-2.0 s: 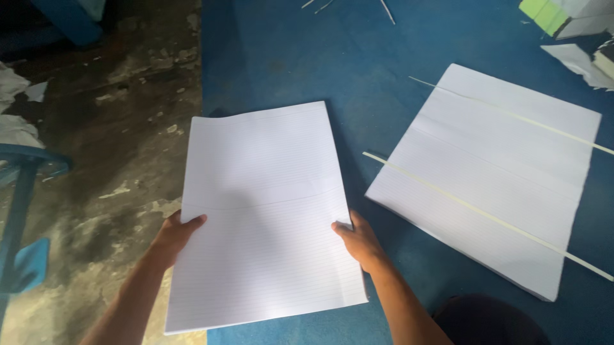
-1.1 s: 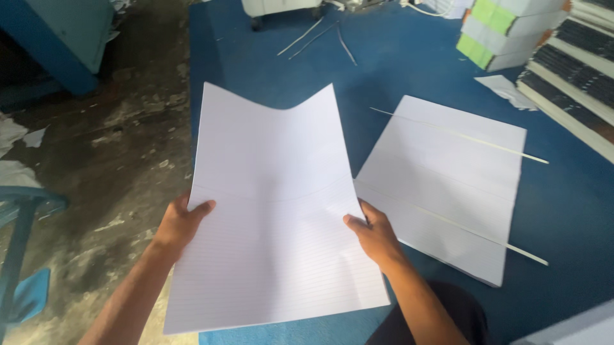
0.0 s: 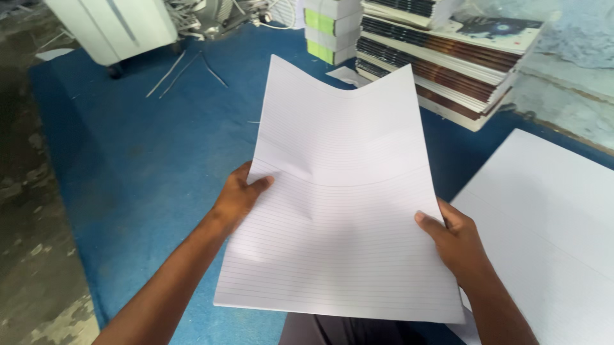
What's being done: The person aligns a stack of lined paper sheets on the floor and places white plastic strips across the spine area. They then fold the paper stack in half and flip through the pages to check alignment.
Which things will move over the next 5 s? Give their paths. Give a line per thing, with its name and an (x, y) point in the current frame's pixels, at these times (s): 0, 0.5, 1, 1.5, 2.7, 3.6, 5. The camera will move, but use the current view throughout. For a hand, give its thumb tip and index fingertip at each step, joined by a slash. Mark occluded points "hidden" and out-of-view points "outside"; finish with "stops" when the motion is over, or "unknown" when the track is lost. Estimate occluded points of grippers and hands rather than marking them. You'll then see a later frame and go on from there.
stack of lined paper sheets: (338, 190) (439, 206) (537, 233) (545, 256) (535, 260) (529, 259) (566, 254)
left hand: (270, 178)/(261, 165) (361, 180)/(356, 167) (450, 188)/(439, 174) (463, 208)/(452, 196) (465, 195)/(444, 205) (469, 193)/(437, 182) (501, 172)/(485, 165)
right hand: (418, 217)/(422, 201) (531, 260)/(544, 249) outside outside outside outside outside

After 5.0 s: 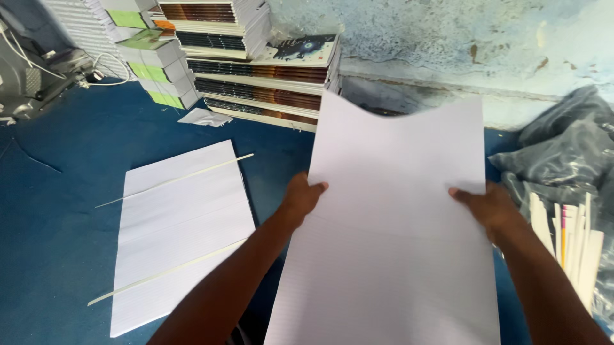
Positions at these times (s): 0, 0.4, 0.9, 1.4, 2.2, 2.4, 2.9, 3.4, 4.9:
stack of lined paper sheets: (395, 233) (420, 194) (444, 150) (450, 162) (453, 153) (453, 148) (456, 154) (446, 153) (445, 150)
left hand: (327, 182)/(318, 177) (339, 139)/(337, 137) (356, 117)/(347, 100) (357, 121)/(341, 112) (363, 123)/(353, 115) (366, 124)/(353, 115) (375, 131)/(341, 112) (360, 120)/(334, 118) (364, 123)/(345, 113)
right hand: (449, 189)/(457, 188) (501, 141)/(515, 139) (558, 123)/(587, 100) (584, 149)/(613, 128) (559, 144)/(574, 136) (554, 142)/(568, 130) (549, 144)/(573, 125) (543, 150)/(562, 137) (552, 146)/(570, 133)

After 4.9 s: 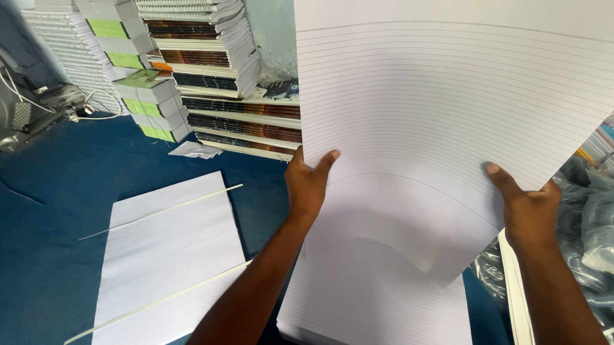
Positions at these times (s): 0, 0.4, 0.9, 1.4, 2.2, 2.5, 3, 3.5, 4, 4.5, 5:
stack of lined paper sheets: (408, 173) (409, 176) (414, 200) (391, 240) (381, 256) stops
left hand: (339, 152)/(324, 144) (337, 150)/(326, 139) (337, 148)/(321, 144) (333, 196)/(318, 195) (327, 217)/(317, 218) (328, 218)/(318, 218) (319, 206)/(305, 215) (315, 213)/(306, 219) (310, 213)/(304, 217) (309, 215)/(305, 221) (303, 239)/(300, 245)
right hand: (490, 169)/(505, 159) (492, 166)/(504, 159) (481, 157)/(497, 155) (441, 206)/(450, 212) (427, 228)/(439, 237) (430, 233)/(447, 243) (441, 234)/(454, 250) (436, 231)/(455, 243) (439, 235)/(451, 249) (444, 238)/(453, 245) (452, 261)/(463, 270)

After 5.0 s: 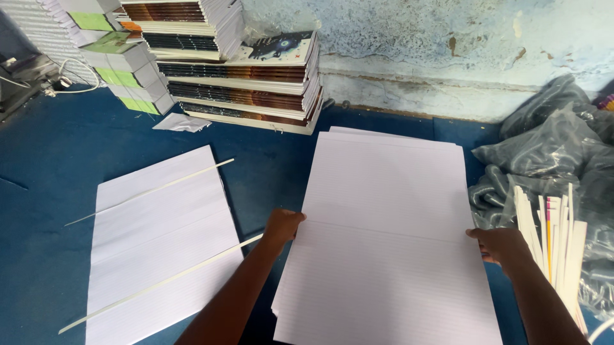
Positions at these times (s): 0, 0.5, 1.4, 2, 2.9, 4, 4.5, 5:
stack of lined paper sheets: (387, 233) (385, 236) (384, 237) (385, 236) (381, 245) (386, 240) stops
left hand: (305, 216)/(302, 223) (296, 239)/(288, 251) (295, 259)/(289, 262) (298, 255)/(289, 260) outside/(369, 324) (290, 295)/(279, 298) (293, 299)/(281, 307) (301, 283)/(297, 289)
right hand: (468, 234)/(479, 243) (469, 261)/(479, 271) (470, 273)/(479, 280) (469, 268)/(481, 278) outside/(387, 317) (471, 294)/(489, 296) (470, 303)/(487, 314) (476, 285)/(485, 303)

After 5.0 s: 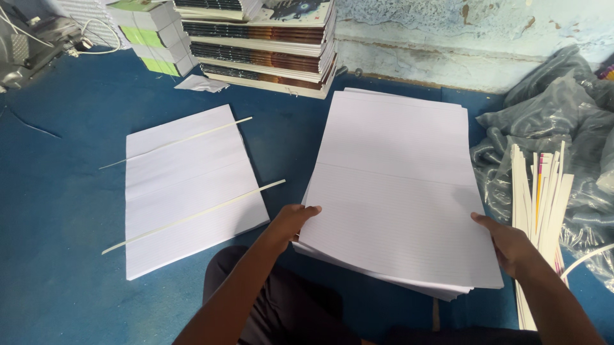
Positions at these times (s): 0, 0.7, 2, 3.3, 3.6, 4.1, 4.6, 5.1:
stack of lined paper sheets: (396, 175) (398, 176) (396, 175) (356, 151) (306, 140) (223, 134) (184, 152) (178, 167)
left hand: (318, 208)/(313, 218) (322, 189)/(315, 206) (325, 161)/(322, 174) (283, 132)/(284, 145) (233, 125)/(238, 133) (149, 131)/(157, 139) (112, 156)/(120, 160) (113, 171)/(119, 175)
right hand: (474, 216)/(481, 234) (477, 201)/(482, 220) (466, 189)/(471, 201) (424, 147)/(433, 142) (371, 126)/(380, 122) (279, 109)/(282, 109) (234, 126)/(237, 125) (224, 144)/(228, 142)

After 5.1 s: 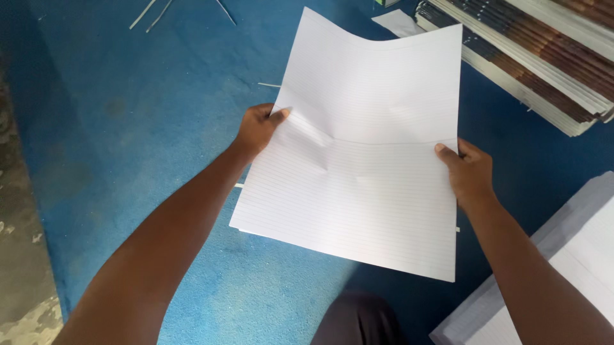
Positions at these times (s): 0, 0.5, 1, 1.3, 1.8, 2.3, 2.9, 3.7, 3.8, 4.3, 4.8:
stack of lined paper sheets: (360, 143) (350, 145) (349, 150) (348, 150) (346, 148) (343, 149) stops
left hand: (289, 111)/(290, 114) (284, 119)/(285, 124) (285, 125)/(286, 129) (283, 128)/(283, 130) (280, 127)/(280, 131) (279, 127)/(279, 130) (277, 125)/(277, 128) (275, 125)/(274, 126) (276, 126)/(274, 128) (275, 131)/(273, 135) (275, 130)/(270, 134)
right hand: (437, 147)/(438, 143) (422, 148)/(425, 141) (417, 152)/(418, 150) (418, 158)/(422, 160) (416, 161)/(424, 163) (411, 162)/(425, 163) (410, 160)/(421, 163) (409, 163)/(417, 166) (408, 164)/(417, 167) (405, 169)/(420, 185) (407, 167)/(419, 183)

